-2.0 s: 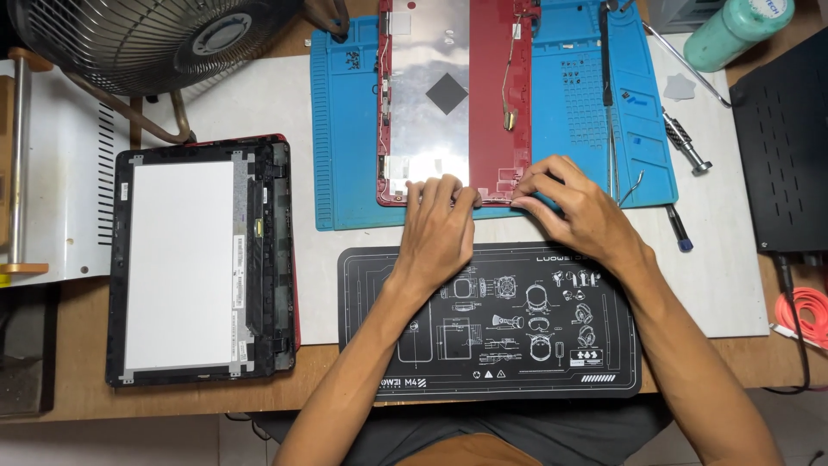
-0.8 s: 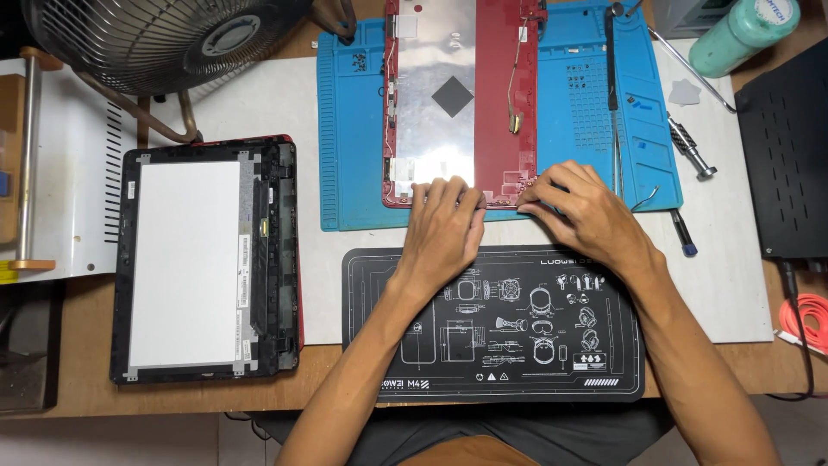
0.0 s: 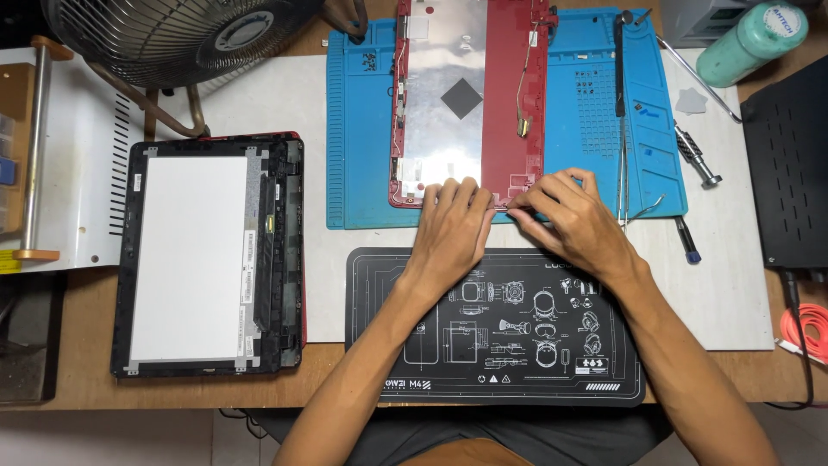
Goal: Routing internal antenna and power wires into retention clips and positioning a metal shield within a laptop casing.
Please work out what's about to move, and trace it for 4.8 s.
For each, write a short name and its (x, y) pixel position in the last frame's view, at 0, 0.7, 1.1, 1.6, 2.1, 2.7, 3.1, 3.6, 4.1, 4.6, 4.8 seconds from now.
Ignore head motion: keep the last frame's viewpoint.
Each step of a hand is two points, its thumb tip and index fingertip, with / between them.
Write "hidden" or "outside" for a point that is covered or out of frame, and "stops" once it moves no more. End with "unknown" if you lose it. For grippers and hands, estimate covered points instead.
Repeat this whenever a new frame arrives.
thin black and white antenna wires: (508, 208) (509, 210) (521, 207) stops
left hand: (491, 211)/(489, 206) (487, 216)/(494, 209) (497, 215)/(494, 209) (495, 217)/(496, 210) (494, 217)/(490, 200) (479, 220)/(463, 204) (498, 223)/(501, 207) (501, 225)/(510, 216) stops
right hand: (516, 212)/(519, 207) (512, 215)/(519, 212) (525, 211)/(529, 207) (529, 209)/(533, 206) stops

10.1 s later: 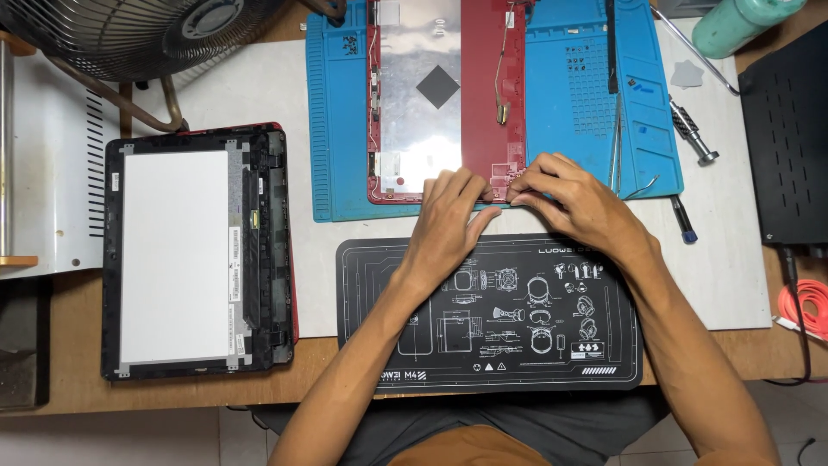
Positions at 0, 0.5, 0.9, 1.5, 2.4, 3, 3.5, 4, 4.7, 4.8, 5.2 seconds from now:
thin black and white antenna wires: (508, 198) (507, 198) (508, 199) (509, 198) (509, 198) (515, 193) (515, 188) (510, 184) (513, 180) (514, 180) (524, 178)
left hand: (501, 212)/(489, 200) (500, 211)/(495, 207) (499, 211)/(493, 208) (496, 212)/(491, 212) (499, 209)/(492, 205) (498, 212)/(496, 202) (499, 212)/(500, 207) (498, 211)/(509, 203) stops
right hand: (513, 196)/(512, 197) (512, 197)/(512, 195) (514, 196)/(513, 195) (514, 197)/(512, 195) (513, 200)/(511, 199) (522, 196)/(521, 193) (521, 192)/(522, 187) (514, 188)/(515, 183) (523, 183)/(517, 176) (524, 184)/(520, 178) (530, 183)/(530, 174)

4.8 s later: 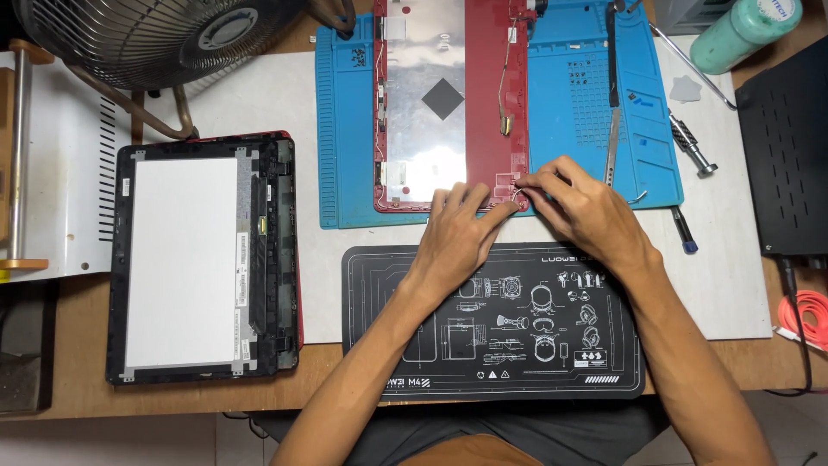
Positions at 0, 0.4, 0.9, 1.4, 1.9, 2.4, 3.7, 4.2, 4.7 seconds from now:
right hand: (529, 193)/(524, 187) (535, 193)/(534, 183) (543, 198)/(538, 177) (527, 190)/(521, 183) (527, 192)/(527, 187) (523, 191)/(524, 187) (515, 188)/(513, 187) (521, 185)/(517, 189) (521, 189)/(520, 182)

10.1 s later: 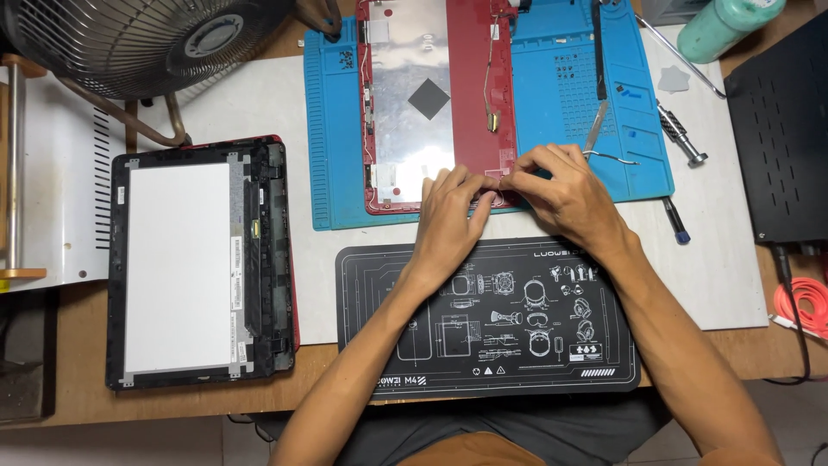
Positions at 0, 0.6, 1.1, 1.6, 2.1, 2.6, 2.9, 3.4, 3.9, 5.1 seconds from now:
left hand: (492, 196)/(498, 189) (495, 189)/(498, 187) (496, 194)/(495, 191) (496, 196)/(491, 196) (495, 197)/(493, 194) (499, 211)/(500, 207) (499, 210)/(503, 205) (497, 210)/(497, 209) (498, 206)/(500, 203) (496, 201)/(500, 196)
right hand: (508, 181)/(519, 192) (508, 181)/(516, 191) (509, 180)/(514, 189) (506, 181)/(511, 188) (507, 182)/(509, 187) (509, 182)/(511, 188) (508, 181)/(514, 189) (507, 185)/(508, 193) (515, 177)/(517, 189) (513, 179)/(512, 176)

